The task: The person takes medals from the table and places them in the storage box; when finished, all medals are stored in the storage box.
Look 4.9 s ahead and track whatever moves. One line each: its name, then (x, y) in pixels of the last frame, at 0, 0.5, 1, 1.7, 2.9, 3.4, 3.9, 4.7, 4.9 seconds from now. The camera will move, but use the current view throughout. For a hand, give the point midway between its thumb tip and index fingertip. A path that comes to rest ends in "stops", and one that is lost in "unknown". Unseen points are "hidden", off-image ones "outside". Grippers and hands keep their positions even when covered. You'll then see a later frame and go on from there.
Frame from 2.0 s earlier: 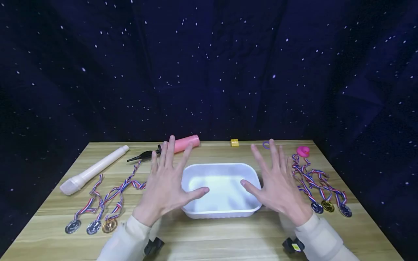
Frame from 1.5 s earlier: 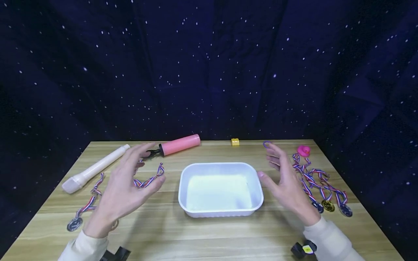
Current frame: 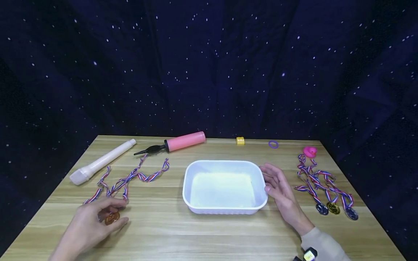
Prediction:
bronze medal with striped ribbon: (112, 217) (124, 214) (121, 214) (123, 214) (126, 196) (133, 167) (146, 134) (167, 87) (178, 82)
left hand: (127, 210) (127, 211) (127, 211) (127, 212) (132, 191) (133, 165) (145, 132) (166, 84) (177, 80)

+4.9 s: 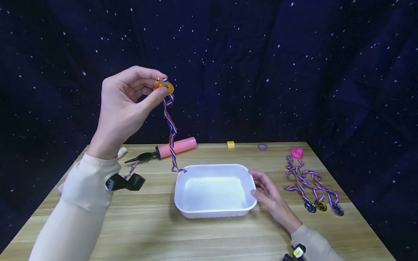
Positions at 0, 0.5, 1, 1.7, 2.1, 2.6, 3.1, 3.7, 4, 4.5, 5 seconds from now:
bronze medal with striped ribbon: (163, 88) (188, 112) (194, 150) (195, 172) (197, 181) (197, 194) (192, 199) stops
left hand: (164, 86) (187, 112) (193, 150) (195, 171) (196, 181) (194, 193) (194, 189) (181, 177) (160, 177) (133, 189) (110, 202)

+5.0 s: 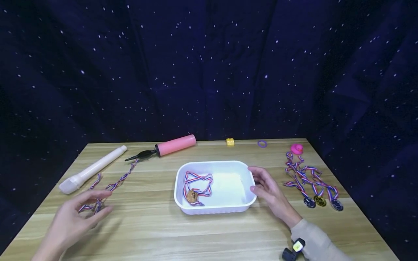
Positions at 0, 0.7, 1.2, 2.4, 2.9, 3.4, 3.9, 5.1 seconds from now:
silver medal with striped ribbon: (92, 221) (92, 221) (101, 216) (105, 214) (112, 205) (115, 192) (118, 168) (131, 116)
left hand: (111, 200) (111, 213) (109, 214) (112, 214) (117, 202) (118, 190) (119, 168) (135, 117)

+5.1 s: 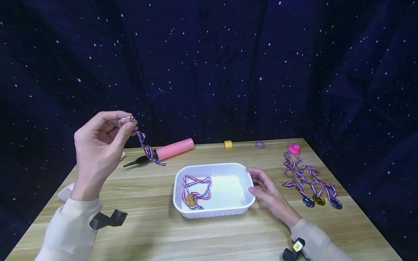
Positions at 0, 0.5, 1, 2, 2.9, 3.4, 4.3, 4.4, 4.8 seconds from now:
silver medal with striped ribbon: (126, 121) (156, 119) (180, 135) (193, 161) (194, 173) (194, 187) (187, 206) stops
left hand: (131, 123) (159, 120) (182, 133) (196, 159) (197, 174) (197, 187) (196, 191) (196, 190) (197, 185)

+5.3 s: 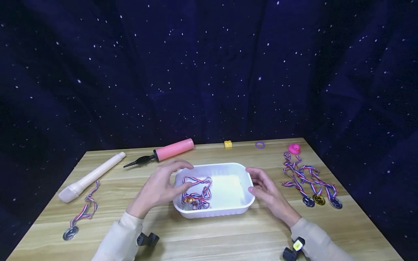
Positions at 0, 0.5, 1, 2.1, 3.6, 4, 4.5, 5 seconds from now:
silver medal with striped ribbon: (71, 233) (71, 233) (71, 233) (71, 233) (82, 228) (84, 225) (86, 220) (89, 215)
left hand: (189, 175) (151, 173) (113, 190) (97, 219) (91, 224) (92, 222) (93, 216) (94, 216)

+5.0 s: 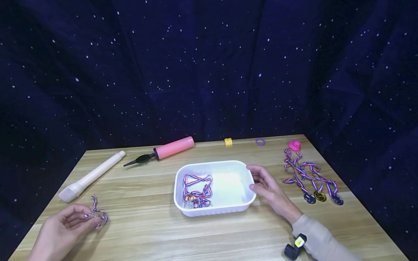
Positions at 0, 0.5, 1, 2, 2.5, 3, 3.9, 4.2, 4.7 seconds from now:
silver medal with striped ribbon: (90, 215) (94, 207) (107, 180) (160, 136) (187, 141) (195, 169) (198, 190) stops
left hand: (95, 215) (98, 206) (111, 182) (161, 133) (185, 144) (193, 168) (196, 188) (195, 184) (186, 174)

